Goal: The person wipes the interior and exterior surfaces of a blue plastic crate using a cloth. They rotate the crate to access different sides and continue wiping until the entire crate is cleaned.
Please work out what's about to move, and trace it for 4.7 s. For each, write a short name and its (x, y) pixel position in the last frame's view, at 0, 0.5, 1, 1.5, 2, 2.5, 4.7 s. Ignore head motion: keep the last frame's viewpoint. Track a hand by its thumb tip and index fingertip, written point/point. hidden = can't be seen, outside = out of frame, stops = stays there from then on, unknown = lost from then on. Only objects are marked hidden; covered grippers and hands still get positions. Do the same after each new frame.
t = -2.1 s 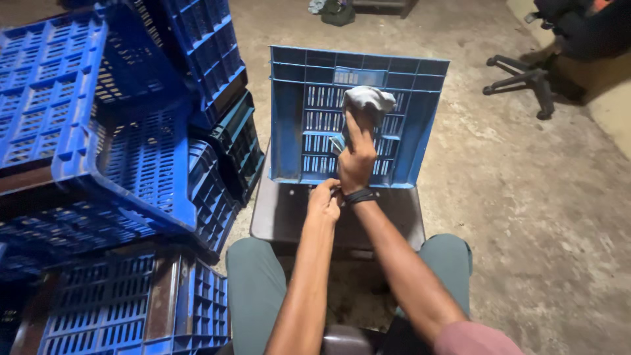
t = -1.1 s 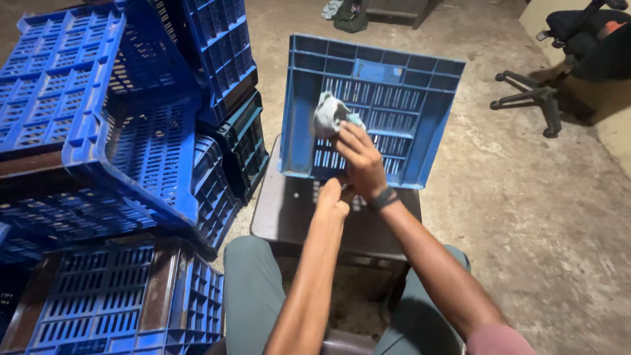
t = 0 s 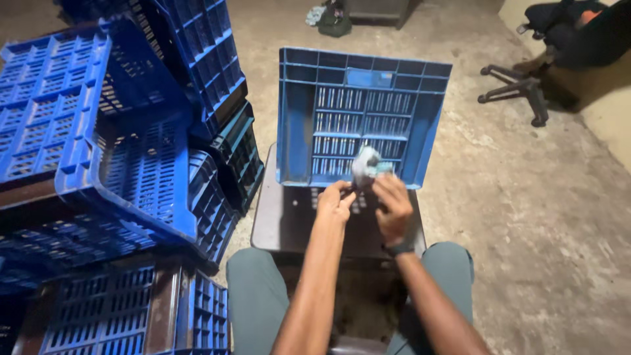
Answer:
light blue plastic crate: (360, 121) (358, 126) (356, 129) (361, 133) (362, 125) (362, 130) (548, 328)
blue and white cloth: (369, 166) (305, 69) (440, 83) (335, 92) (340, 164) (385, 139) hidden
left hand: (347, 184)/(348, 186) (350, 189)/(347, 185) (345, 191)/(345, 191) (347, 193)/(346, 188) (348, 188)/(347, 183) (351, 192)/(347, 188) (223, 215)/(203, 206)
right hand: (385, 205)/(377, 186) (318, 76)/(304, 66) (454, 102)/(446, 84) (350, 127)/(335, 106) (357, 189)/(350, 175) (404, 167)/(395, 154) (596, 218)/(585, 218)

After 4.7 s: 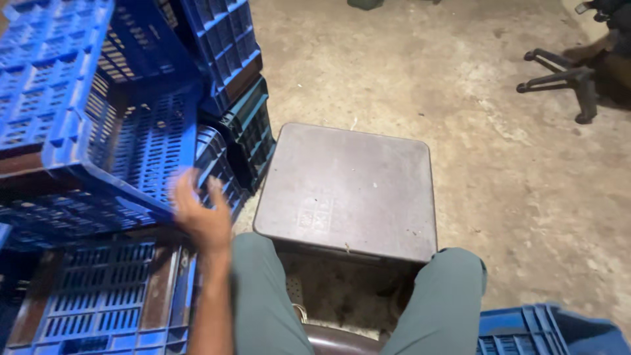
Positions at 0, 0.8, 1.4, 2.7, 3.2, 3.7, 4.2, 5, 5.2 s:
light blue plastic crate: (542, 335) outside stops
blue and white cloth: hidden (527, 349) (461, 227) (473, 228) (513, 109) (417, 150) (420, 159) (439, 174) (340, 160)
bright blue slotted crate: (99, 118) (88, 110) (123, 140) (360, 142) (355, 146) (350, 152) (350, 152) (358, 152) (357, 152)
left hand: (213, 183)/(192, 173) (130, 208)/(123, 208) (173, 140)/(167, 144) (239, 138)/(254, 142) (207, 128)/(228, 128) (223, 97)/(232, 92) (273, 122)/(268, 106) (247, 106)/(232, 96) (241, 109)/(233, 103)
right hand: (617, 212)/(605, 212) (556, 295)/(548, 292) (479, 205)/(470, 205) (501, 170)/(503, 182) (621, 96)/(575, 108) (464, 130)/(474, 104) (406, 173)/(396, 144) (419, 196)/(410, 165) (328, 184)/(317, 157)

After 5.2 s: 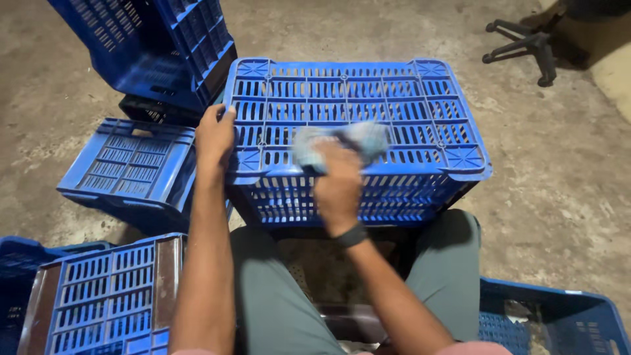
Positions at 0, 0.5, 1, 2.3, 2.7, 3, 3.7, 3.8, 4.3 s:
blue and white cloth: (340, 145) (353, 146) (325, 135) (303, 120) (394, 118) (363, 100) (435, 128) (423, 126) (266, 120)
bright blue slotted crate: (353, 138) (350, 139) (340, 141) (346, 138) (348, 135) (349, 133) (354, 133) (353, 134) (346, 133)
left hand: (235, 108)/(225, 104) (236, 116)/(225, 106) (192, 112)/(218, 109) (221, 122)/(210, 117) (247, 129)/(227, 111) (257, 122)/(236, 106) (266, 116)/(245, 105) (265, 110)/(243, 103) (207, 109)/(221, 97)
right hand: (330, 170)/(317, 144) (370, 175)/(343, 150) (303, 157)/(293, 132) (309, 145)/(300, 128) (408, 139)/(396, 116) (356, 121)/(346, 92) (453, 159)/(431, 124) (437, 151)/(421, 116) (249, 150)/(231, 126)

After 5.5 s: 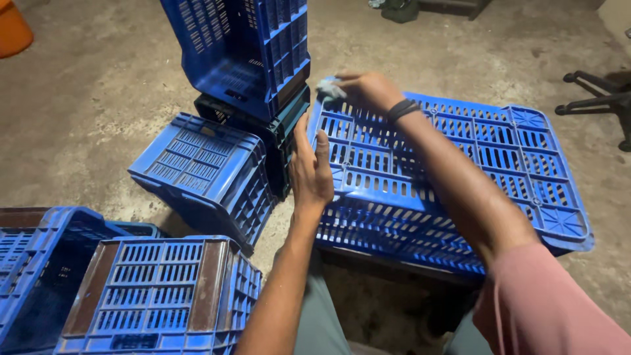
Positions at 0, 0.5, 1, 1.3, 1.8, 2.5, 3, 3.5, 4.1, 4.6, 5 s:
blue and white cloth: (331, 91) (331, 122) (417, 107) (473, 97) (367, 85) (435, 113) (494, 132) (462, 146) (580, 199) (548, 148) (531, 119)
left hand: (320, 134)/(305, 108) (328, 132)/(308, 111) (334, 130)/(314, 112) (344, 130)/(317, 114) (348, 138)/(335, 116) (401, 138)/(392, 113) (400, 141)/(387, 118) (401, 141)/(390, 119) (394, 144)/(391, 121) (414, 159)/(414, 138) (412, 157)/(413, 136)
right hand: (343, 102)/(328, 86) (346, 155)/(324, 146) (433, 129)/(409, 120) (478, 117)/(466, 99) (376, 106)/(359, 91) (438, 135)/(426, 121) (501, 157)/(482, 139) (450, 171)/(444, 146) (597, 248)/(555, 202) (569, 162)/(549, 130) (552, 137)/(531, 108)

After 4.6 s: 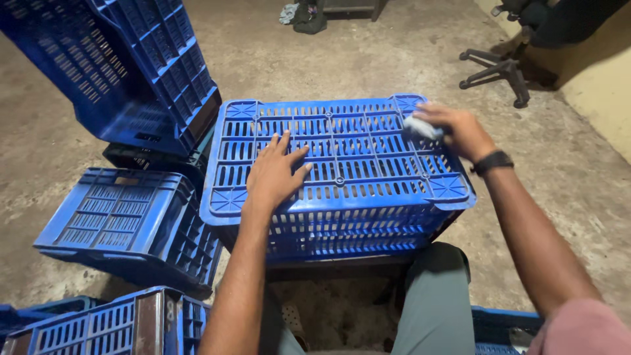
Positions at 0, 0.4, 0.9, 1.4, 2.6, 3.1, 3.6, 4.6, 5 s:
blue and white cloth: (422, 127) (406, 104) (451, 168) (362, 163) (380, 168) (279, 171) (369, 162) (227, 157) (216, 113)
left hand: (310, 167)/(308, 147) (309, 165)/(306, 146) (307, 163)/(308, 145) (306, 162)/(306, 145) (239, 150)/(234, 133) (240, 155)/(234, 136) (233, 148)/(209, 124) (172, 151)/(184, 129) (166, 151)/(174, 132)
right hand: (442, 134)/(416, 111) (427, 116)/(403, 96) (467, 200)/(438, 167) (373, 213)/(342, 176) (398, 204)/(375, 175) (283, 206)/(269, 181) (370, 185)/(358, 166) (247, 187)/(209, 175) (228, 105)/(212, 88)

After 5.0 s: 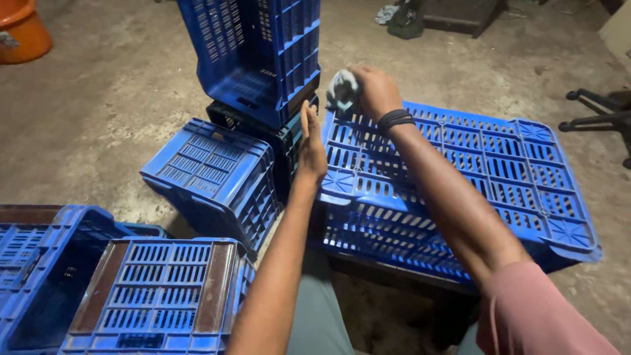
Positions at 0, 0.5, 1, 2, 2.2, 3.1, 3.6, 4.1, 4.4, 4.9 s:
blue and white cloth: (342, 92) (326, 107) (342, 101) (455, 110) (525, 119) (522, 124) (474, 141) (490, 172) (524, 177) (415, 162)
left hand: (305, 114)/(303, 99) (305, 112)/(296, 101) (325, 113)/(304, 99) (360, 137)/(345, 120) (360, 136)/(345, 121) (362, 137)/(348, 123) (360, 139)/(351, 128) stops
right hand: (356, 86)/(347, 68) (323, 139)/(312, 129) (365, 119)/(348, 110) (461, 128)/(447, 112) (544, 149)/(516, 123) (528, 148)/(513, 129) (480, 178)/(463, 149) (518, 215)/(488, 189) (534, 228)/(513, 188) (439, 225)/(412, 191)

